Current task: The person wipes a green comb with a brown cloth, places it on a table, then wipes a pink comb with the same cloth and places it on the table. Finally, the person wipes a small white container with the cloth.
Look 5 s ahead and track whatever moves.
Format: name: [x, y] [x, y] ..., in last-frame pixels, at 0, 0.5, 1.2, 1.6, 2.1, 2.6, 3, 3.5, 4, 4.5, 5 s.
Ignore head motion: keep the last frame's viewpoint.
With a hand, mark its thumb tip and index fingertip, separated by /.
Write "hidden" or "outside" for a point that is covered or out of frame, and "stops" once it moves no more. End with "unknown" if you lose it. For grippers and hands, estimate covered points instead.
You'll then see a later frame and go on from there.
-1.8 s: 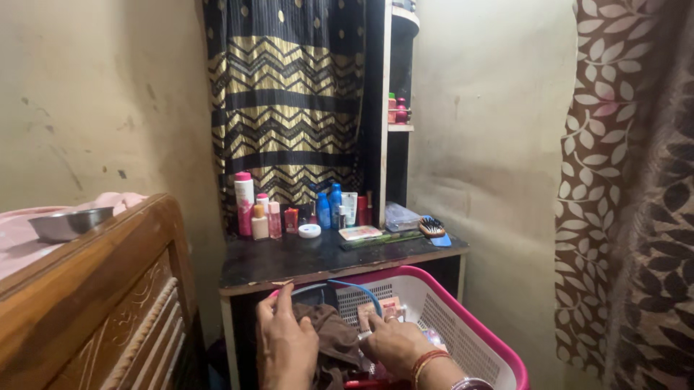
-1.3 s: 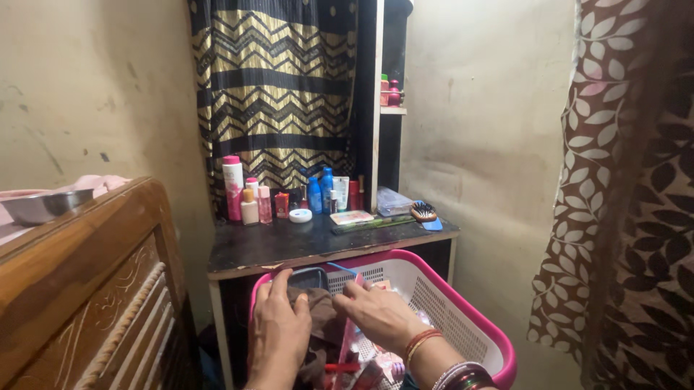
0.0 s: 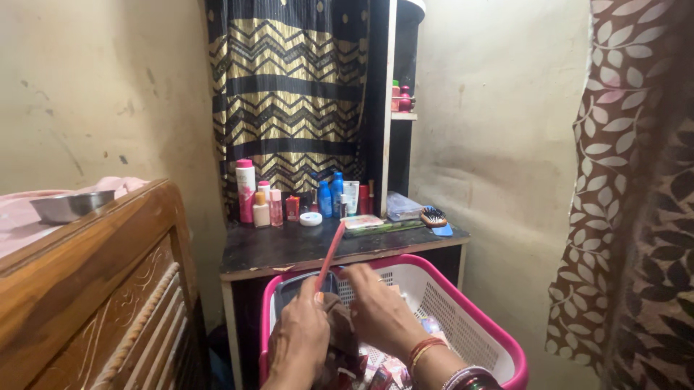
pink comb: [326, 265] [316, 267] [323, 268] [329, 263] [338, 241] [346, 269] [337, 244] [351, 274] [336, 240] [353, 278] [340, 241]
brown cloth: [339, 330] [331, 329] [351, 321] [365, 281] [333, 293] [359, 298] [326, 290] [362, 300] [328, 307] [366, 309] [330, 324]
left hand: [317, 292]/[313, 282] [309, 288]/[306, 286] [314, 288]/[311, 287] [317, 291]/[317, 289] [316, 292]/[318, 290] [323, 291]/[328, 294] [312, 293]/[317, 288] [329, 294]/[335, 293] [308, 294]/[318, 281] [333, 292]/[340, 300] [310, 300]/[317, 283]
right hand: [350, 304]/[341, 274] [345, 352]/[322, 331] [371, 271]/[380, 266] [406, 238]/[408, 235] [326, 284]/[336, 246] [366, 262]/[374, 241] [321, 294]/[321, 272] [371, 259]/[378, 239] [327, 295]/[323, 268] [379, 254]/[384, 236] [328, 295]/[322, 270]

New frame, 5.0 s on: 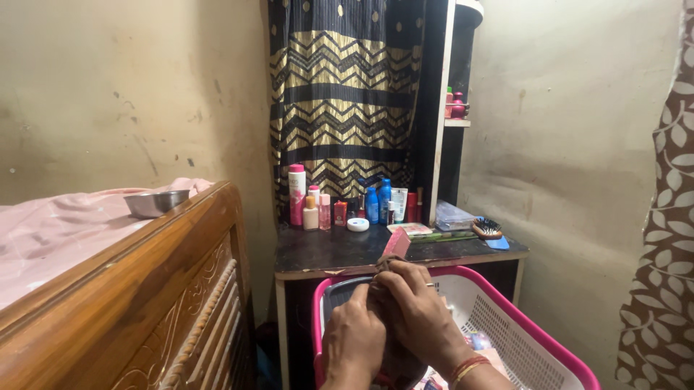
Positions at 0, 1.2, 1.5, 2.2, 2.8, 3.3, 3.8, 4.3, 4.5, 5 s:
pink comb: [395, 247] [404, 241] [408, 276] [381, 250] [377, 257] [392, 233] [408, 280] [410, 236] [400, 236] [404, 282]
brown cloth: [390, 330] [396, 321] [420, 315] [391, 315] [402, 316] [397, 319] [420, 316] [409, 308] [399, 309] [418, 305]
left hand: [366, 305]/[372, 288] [372, 300]/[379, 287] [389, 293]/[393, 301] [368, 286]/[368, 292] [374, 287]/[361, 258] [379, 286]/[372, 268] [403, 296]/[403, 278] [394, 289]/[391, 280] [384, 282]/[384, 280] [396, 296]/[400, 290]
right hand: [385, 301]/[380, 275] [393, 289]/[391, 265] [429, 263]/[436, 247] [380, 300]/[379, 275] [397, 287]/[400, 258] [396, 293]/[394, 260] [428, 270]/[433, 248] [408, 278]/[410, 257] [395, 286]/[397, 264] [421, 265]/[427, 250]

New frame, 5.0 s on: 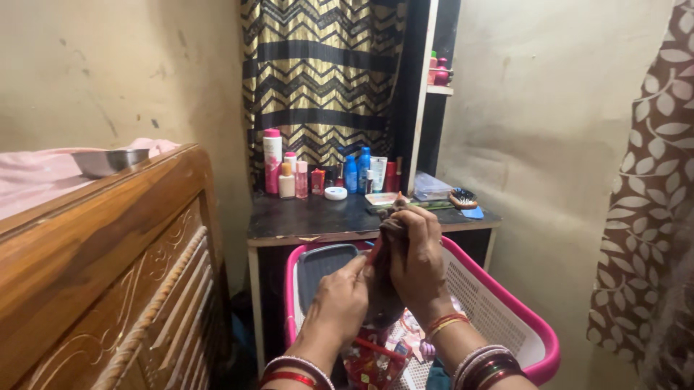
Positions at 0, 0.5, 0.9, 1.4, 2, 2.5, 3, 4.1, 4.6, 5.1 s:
pink comb: [375, 249] [384, 250] [377, 200] [375, 251] [374, 198] [378, 232] [367, 196] [360, 200] [326, 227] [306, 238]
brown cloth: [387, 271] [395, 269] [371, 285] [385, 278] [370, 283] [384, 277] [365, 278] [364, 276] [338, 293] [328, 307]
left hand: [366, 262]/[371, 257] [373, 269]/[376, 255] [356, 258]/[356, 249] [368, 264]/[372, 261] [345, 268]/[353, 237] [367, 258]/[369, 241] [347, 254]/[350, 235] [343, 244]/[362, 249] [289, 234]/[334, 244] [268, 241]/[320, 241]
right hand: [392, 232]/[398, 216] [412, 221]/[421, 208] [372, 242]/[375, 223] [394, 230]/[401, 211] [369, 244]/[372, 224] [395, 229]/[403, 211] [366, 250]/[367, 229] [366, 258]/[365, 226] [336, 300]/[320, 263] [332, 319]/[308, 283]

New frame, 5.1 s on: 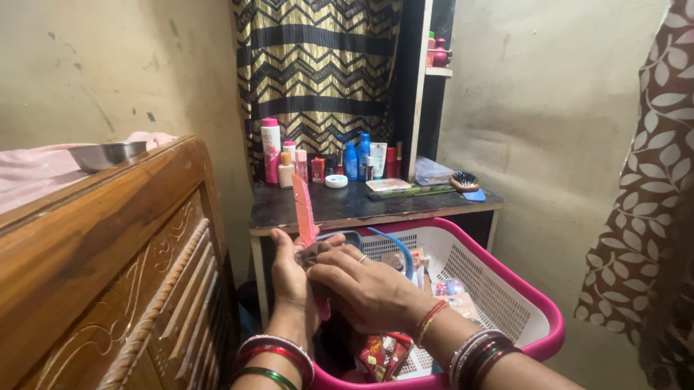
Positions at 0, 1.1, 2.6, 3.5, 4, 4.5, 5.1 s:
pink comb: [307, 225] [286, 219] [249, 243] [250, 242] [305, 211] [284, 210] [358, 186]
brown cloth: [331, 292] [331, 294] [336, 304] [341, 305] [346, 296] [342, 301] [361, 226]
left hand: [269, 230]/[321, 229] [294, 231]/[300, 225] [259, 252]/[270, 246] [260, 248]/[279, 246] [309, 230]/[327, 228] [291, 232]/[311, 231] [338, 254]/[349, 244]
right hand: [336, 304]/[310, 269] [329, 286]/[316, 259] [326, 298]/[316, 278] [341, 282]/[325, 267] [344, 268]/[332, 241] [344, 278]/[329, 257] [355, 254]/[337, 224]

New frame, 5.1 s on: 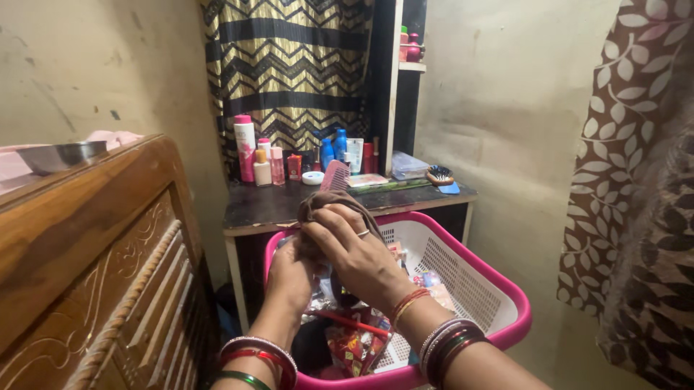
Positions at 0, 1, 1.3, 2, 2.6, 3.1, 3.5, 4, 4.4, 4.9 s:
pink comb: [334, 182] [324, 204] [329, 206] [334, 215] [296, 211] [303, 213] [305, 200] [327, 174] [353, 152] [371, 107]
brown cloth: [334, 222] [350, 249] [336, 244] [340, 269] [335, 289] [358, 312] stops
left hand: [315, 251]/[326, 240] [313, 238]/[323, 230] [319, 241]/[330, 230] [318, 241]/[330, 233] [296, 233]/[307, 231] [303, 237]/[309, 230] [307, 226]/[318, 226] [333, 194]/[348, 198] [308, 166]/[326, 155] [318, 63]/[329, 86]
right hand: [330, 251]/[310, 221] [352, 227]/[341, 200] [355, 227]/[340, 199] [357, 223]/[370, 183] [353, 234]/[359, 202] [325, 251]/[323, 238] [326, 266]/[317, 230] [360, 229]/[343, 221] [387, 206]/[371, 199] [422, 151]/[406, 140]

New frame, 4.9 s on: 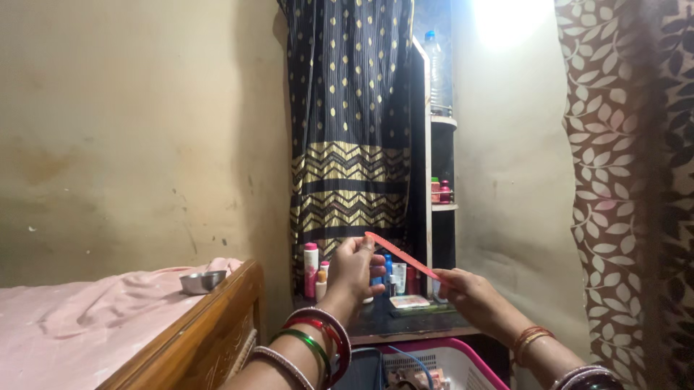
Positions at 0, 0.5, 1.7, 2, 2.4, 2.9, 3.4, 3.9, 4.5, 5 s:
pink comb: [404, 257] [402, 240] [384, 262] [402, 264] [417, 265] [427, 269] [429, 295] [419, 305] stops
left hand: [370, 236]/[377, 245] [363, 209]/[365, 228] [354, 258]/[354, 254] [354, 277]/[349, 259] [358, 284]/[351, 262] [344, 289]/[346, 255] [334, 288]/[341, 258] [331, 300]/[335, 269] [331, 305]/[335, 275] [331, 307]/[329, 284]
right hand: [445, 288]/[433, 277] [440, 267]/[427, 254] [403, 269]/[399, 264] [420, 267]/[417, 261] [438, 267]/[435, 261] [447, 271]/[443, 268] [446, 297]/[439, 292] [437, 306]/[432, 301] [432, 310]/[431, 310] [431, 310]/[430, 311]

